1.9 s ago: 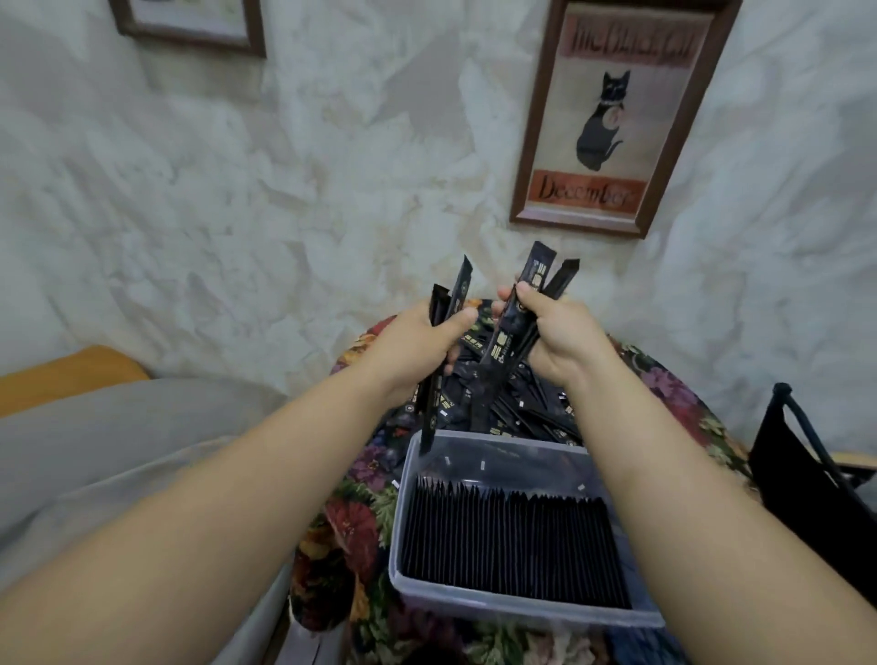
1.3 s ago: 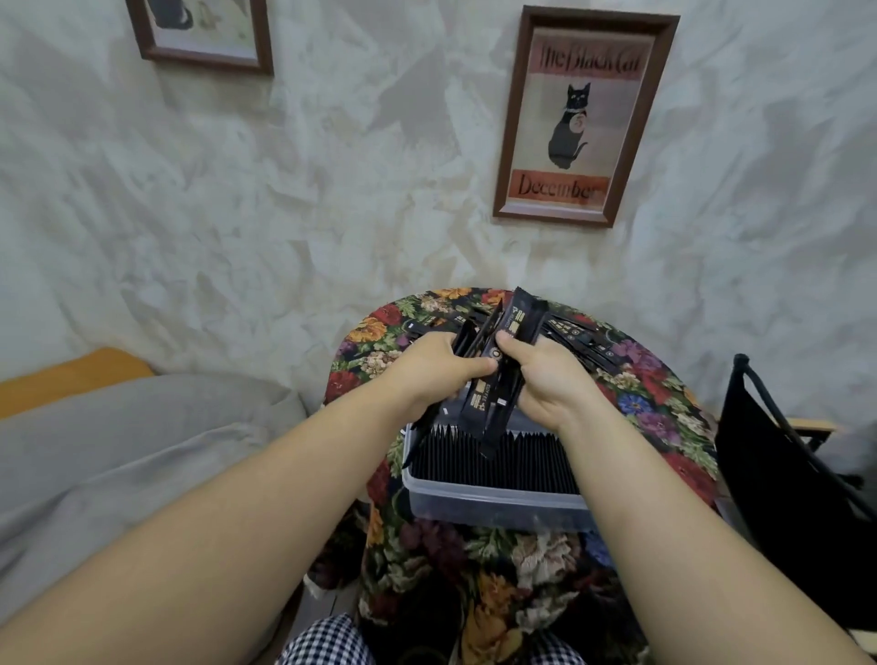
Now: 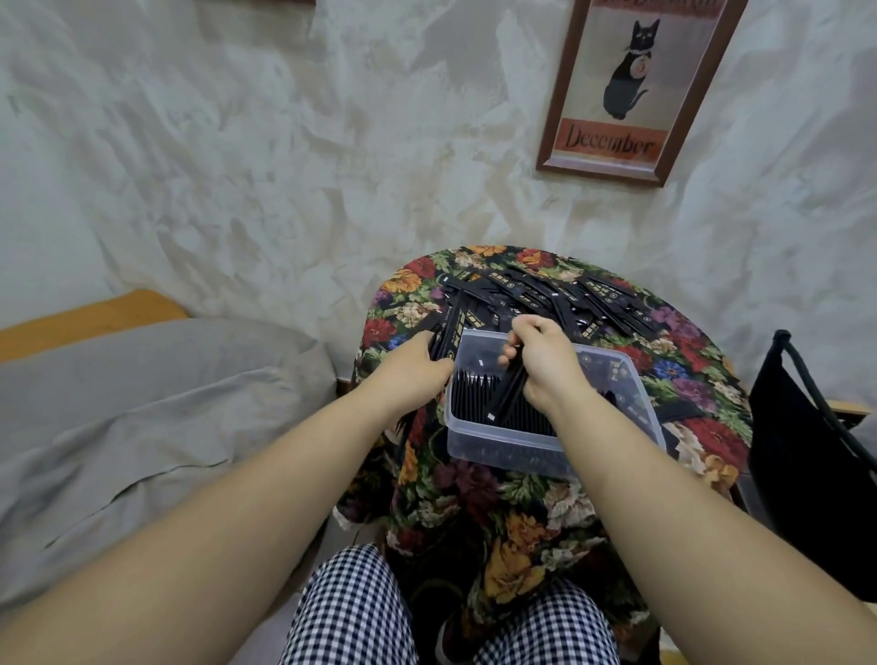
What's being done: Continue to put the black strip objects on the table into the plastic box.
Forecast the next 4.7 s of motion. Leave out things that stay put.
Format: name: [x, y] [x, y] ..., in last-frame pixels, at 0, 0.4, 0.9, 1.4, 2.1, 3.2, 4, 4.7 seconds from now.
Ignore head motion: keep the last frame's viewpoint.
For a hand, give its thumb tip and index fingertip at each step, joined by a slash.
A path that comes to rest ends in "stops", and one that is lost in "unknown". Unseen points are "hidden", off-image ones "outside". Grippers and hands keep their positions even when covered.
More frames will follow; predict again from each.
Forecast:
bunch of black stick sachets: [511, 381] [509, 387] [504, 398] [477, 400] [470, 411] hidden hidden hidden
bunch of black stick sachets: [443, 343] [439, 345] [449, 357] [449, 360] [448, 365] [448, 338] [429, 361] [467, 345]
single black stick sachet: hidden hidden hidden hidden hidden hidden [499, 392] [504, 418]
left hand: [450, 356]/[446, 335] [449, 357]/[442, 342] [456, 379]/[459, 366] [454, 379]/[454, 363] [455, 384]/[458, 372] [467, 350]/[471, 345] [455, 372]/[454, 369] [507, 328]/[478, 332]
right hand: [516, 322]/[511, 324] [488, 382]/[496, 353] [487, 388]/[492, 391] [461, 390]/[475, 365] [466, 416]/[472, 399] [483, 344]/[479, 357] [488, 404]/[492, 413] [495, 395]/[490, 394]

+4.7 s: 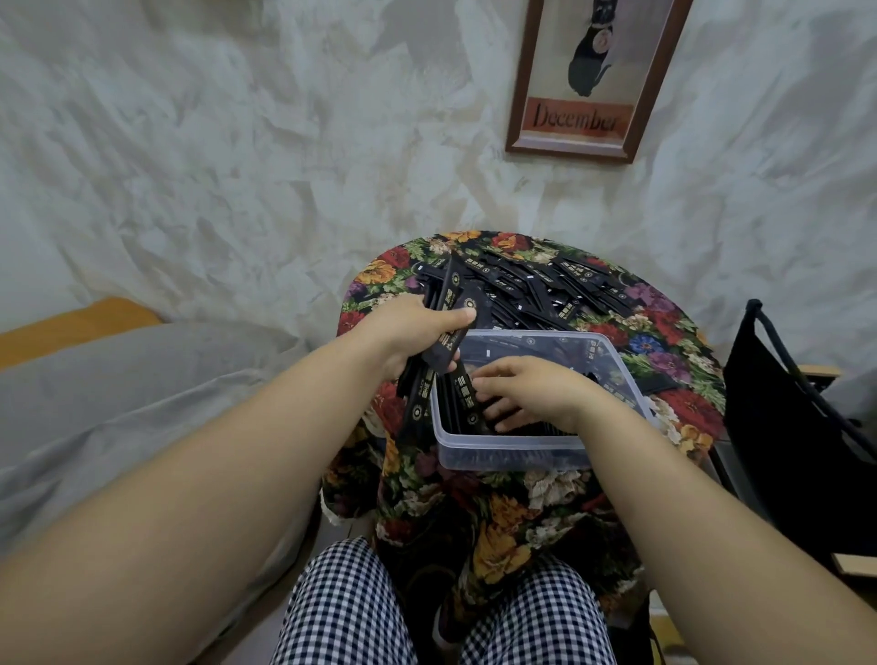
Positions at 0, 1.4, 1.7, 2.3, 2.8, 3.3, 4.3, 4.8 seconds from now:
bunch of black stick sachets: [438, 332] [527, 306] [539, 300] [505, 335] [487, 368] [538, 362] [493, 400] [499, 401]
left hand: [477, 313]/[450, 318] [513, 335]/[513, 341] [500, 287]/[512, 319] [511, 271]/[503, 262] [498, 274]/[514, 276] [451, 324]/[449, 312] [459, 377]/[463, 387] [456, 379]/[457, 394]
right hand: [470, 380]/[465, 380] [538, 285]/[529, 276] [547, 277]/[539, 263] [490, 323]/[475, 299] [475, 341]/[460, 344] [523, 325]/[514, 332] [474, 378]/[464, 383] [477, 372]/[468, 373]

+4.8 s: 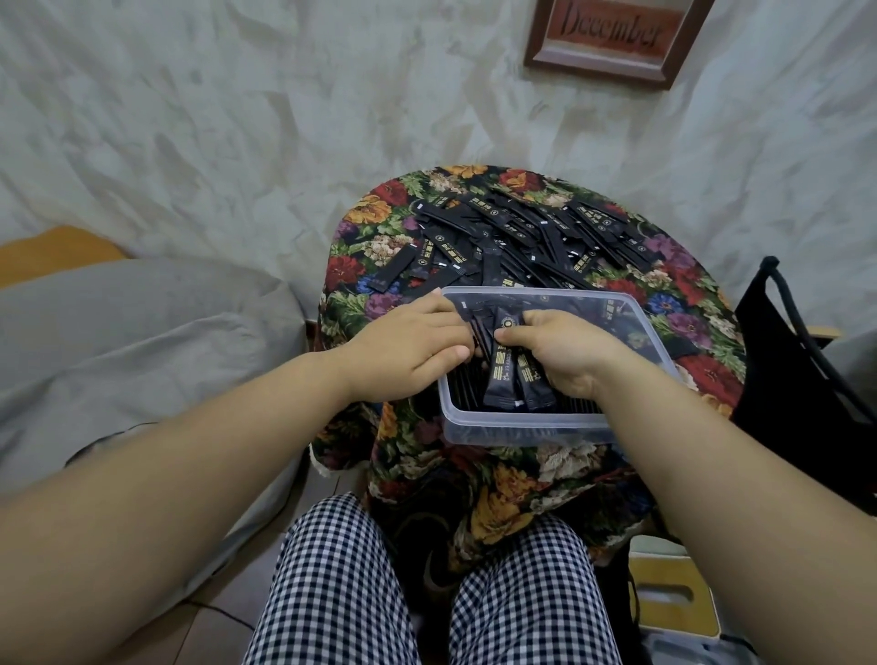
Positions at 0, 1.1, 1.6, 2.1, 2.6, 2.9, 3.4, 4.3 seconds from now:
bunch of black stick sachets: [513, 366] [492, 370] [492, 363] [497, 359] [496, 359] [501, 359] [488, 359] [490, 372]
right hand: [490, 333]/[478, 334] [484, 376]/[480, 353] [478, 367]/[474, 352] [484, 369]/[481, 331] [482, 375]/[476, 332] [489, 371]/[488, 327] [470, 359]/[477, 321] [481, 373]/[488, 362]

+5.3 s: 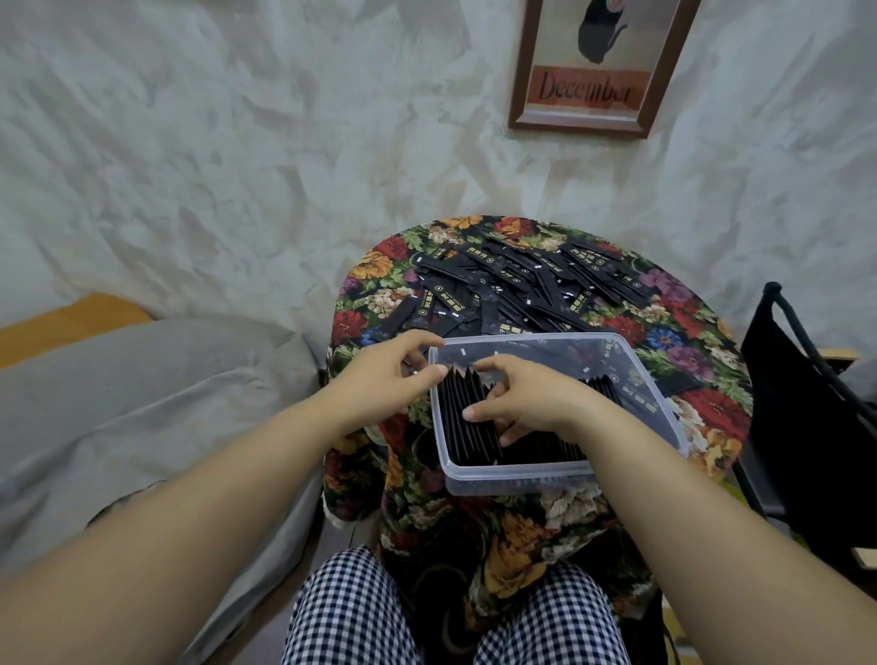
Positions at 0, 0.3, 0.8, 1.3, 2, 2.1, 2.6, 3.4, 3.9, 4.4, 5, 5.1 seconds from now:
left hand: [446, 365]/[448, 339] [444, 376]/[444, 339] [441, 373]/[440, 340] [450, 387]/[441, 369] [462, 372]/[453, 340] [457, 379]/[460, 347] [453, 382]/[455, 350] [489, 387]/[503, 386] [485, 378]/[476, 381] [494, 395]/[497, 400] [510, 397]/[493, 407] [510, 398]/[494, 408]
right hand: [460, 415]/[466, 365] [449, 412]/[439, 365] [448, 408]/[432, 364] [478, 412]/[477, 393] [474, 423]/[487, 382] [471, 429]/[482, 388] [455, 410]/[484, 382] [493, 425]/[493, 410] [489, 426]/[495, 412] [494, 437]/[495, 419] [567, 318]/[559, 314] [577, 287]/[571, 282]

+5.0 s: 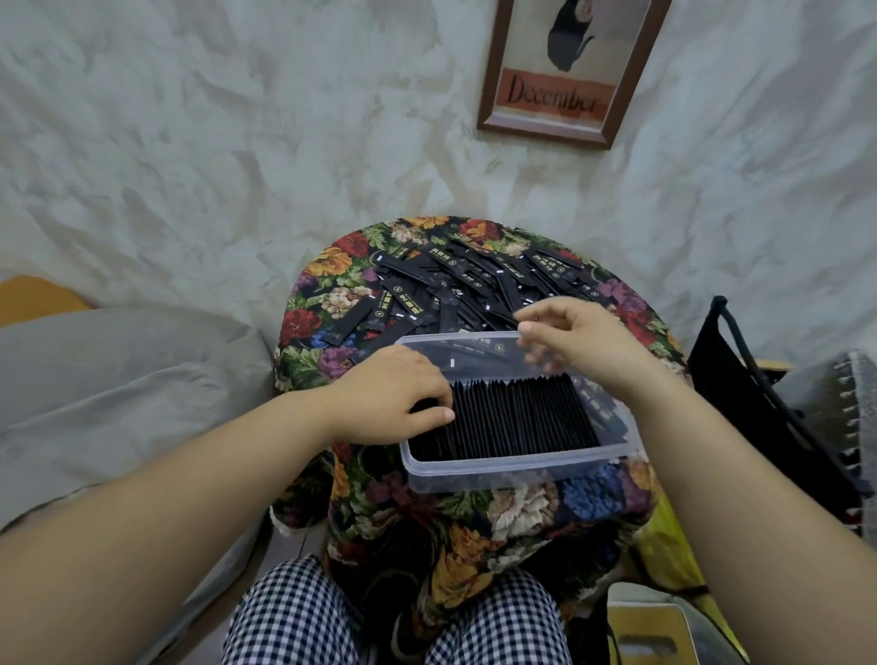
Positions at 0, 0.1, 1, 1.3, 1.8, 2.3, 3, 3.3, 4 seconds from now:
small bunch of black stick sachets: hidden hidden [507, 280] [538, 233] [489, 381] [474, 399] [477, 408] [489, 399] [477, 402]
left hand: [459, 408]/[444, 416] [458, 408]/[445, 417] [456, 413]/[448, 417] [458, 415]/[450, 418] [458, 412]/[450, 415] [455, 411]/[451, 413] [455, 411]/[448, 411] [455, 412]/[460, 397] [457, 414]/[462, 414]
right hand: [521, 328]/[513, 322] [533, 295]/[527, 290] [504, 283]/[510, 280] [531, 225]/[523, 220] [472, 360]/[463, 360] [466, 418]/[465, 405] [459, 430]/[465, 418] [462, 420]/[458, 409] [475, 397]/[473, 394]

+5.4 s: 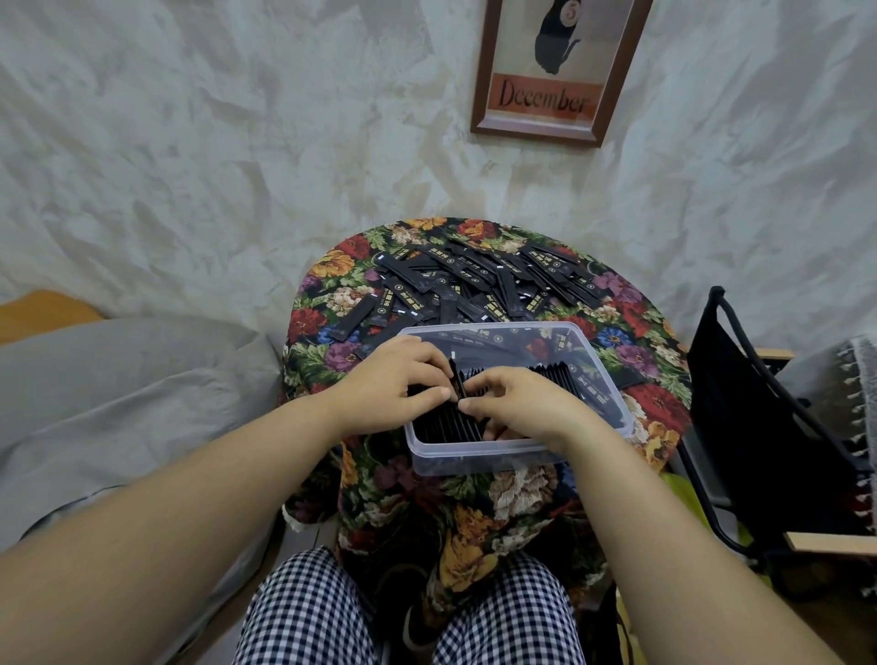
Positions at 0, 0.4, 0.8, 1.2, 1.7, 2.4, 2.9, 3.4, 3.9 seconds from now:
left hand: [455, 388]/[453, 400] [455, 389]/[462, 388] [455, 381]/[467, 366] [454, 379]/[461, 354] [462, 402]/[474, 388] [466, 396]/[461, 406] stops
right hand: [455, 403]/[457, 387] [453, 419]/[458, 396] [450, 419]/[460, 404] [453, 423]/[458, 402] [463, 429]/[462, 410] [484, 288]/[482, 282] [439, 315]/[468, 309] [465, 267]/[480, 253] [444, 303]/[453, 296]

